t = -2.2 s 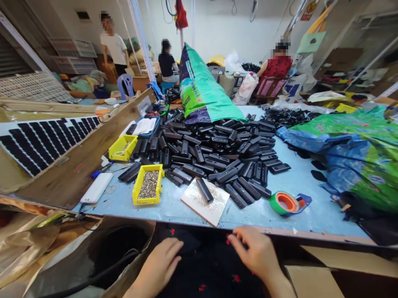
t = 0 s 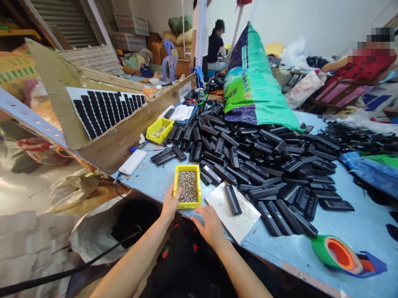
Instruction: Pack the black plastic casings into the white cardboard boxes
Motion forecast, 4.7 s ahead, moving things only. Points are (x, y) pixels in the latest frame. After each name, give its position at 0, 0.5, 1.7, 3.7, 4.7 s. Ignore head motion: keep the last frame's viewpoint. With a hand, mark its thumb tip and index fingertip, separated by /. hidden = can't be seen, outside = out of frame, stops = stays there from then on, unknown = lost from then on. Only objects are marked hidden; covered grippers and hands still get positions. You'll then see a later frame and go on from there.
yellow bin of small metal rivets: (187, 185) (185, 186) (187, 186) (157, 164) (157, 164)
left hand: (181, 189)/(179, 181) (171, 195)/(170, 182) (181, 192)/(179, 180) outside unknown
right hand: (192, 220)/(192, 214) (182, 207)/(186, 198) (197, 192)/(196, 191) unknown

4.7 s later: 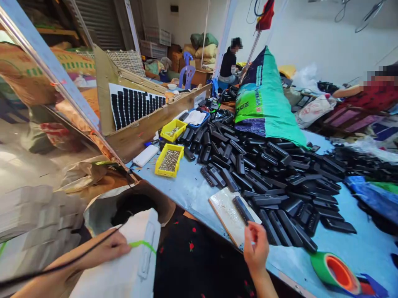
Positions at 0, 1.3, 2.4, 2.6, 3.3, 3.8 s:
stack of flat white cardboard boxes: hidden (197, 191) (204, 192) stops
green plastic strap: hidden (201, 184) (208, 178) (203, 186) stops
shiny white board: (233, 217) (235, 211) (247, 217) stops
right hand: (243, 228)/(244, 222) (224, 226)/(224, 210) (209, 187)/(209, 180) (202, 187)/(204, 178) (203, 185)/(203, 180) (223, 184)/(228, 177)

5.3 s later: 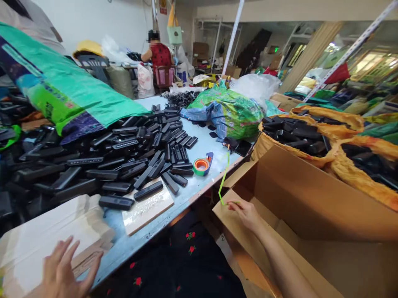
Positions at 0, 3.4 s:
right hand: (229, 202)/(226, 202) (216, 186)/(215, 186)

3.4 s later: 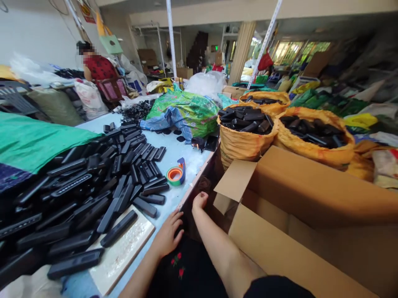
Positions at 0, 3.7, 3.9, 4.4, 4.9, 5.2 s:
stack of flat white cardboard boxes: (31, 286) (31, 286) (31, 286) outside outside outside
left hand: (180, 233)/(184, 228) outside outside outside outside outside
right hand: (195, 192)/(195, 192) (163, 257)/(164, 256) outside outside outside outside

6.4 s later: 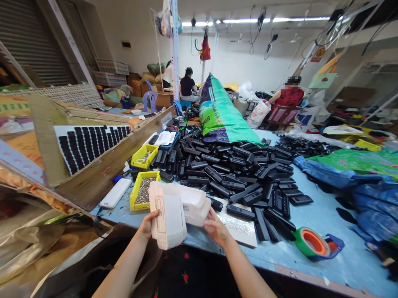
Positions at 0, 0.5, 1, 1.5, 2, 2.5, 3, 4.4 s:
stack of flat white cardboard boxes: (167, 215) (164, 216) (178, 192) (196, 228) (188, 214) (183, 200) (180, 207) (180, 207)
smaller stack of flat white cardboard boxes: (193, 205) (184, 209) (197, 191) (182, 182) stops
white woven sack of black parts: (103, 265) (103, 265) (103, 265) (103, 265) (103, 265) (103, 265) (91, 288) (83, 282)
left hand: (160, 211)/(165, 210) (158, 213)/(161, 211) (180, 203)/(176, 187) (182, 227)/(193, 222) (182, 226)/(186, 198) (180, 212)/(185, 194) (136, 284)/(141, 280) (1, 285)/outside
right hand: (203, 219)/(201, 204) (184, 229)/(192, 193) (193, 194)/(187, 174) (202, 232)/(190, 225) (178, 260)/(174, 246) (188, 225)/(184, 216) (184, 246)/(181, 241) (158, 261)/(155, 261)

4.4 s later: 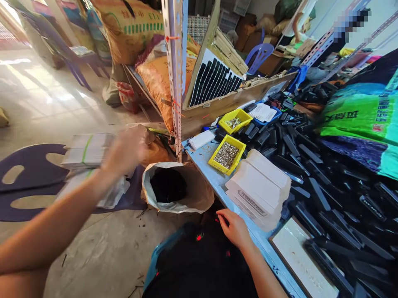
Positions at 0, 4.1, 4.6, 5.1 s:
white woven sack of black parts: (177, 188) hidden (185, 193) (174, 217)

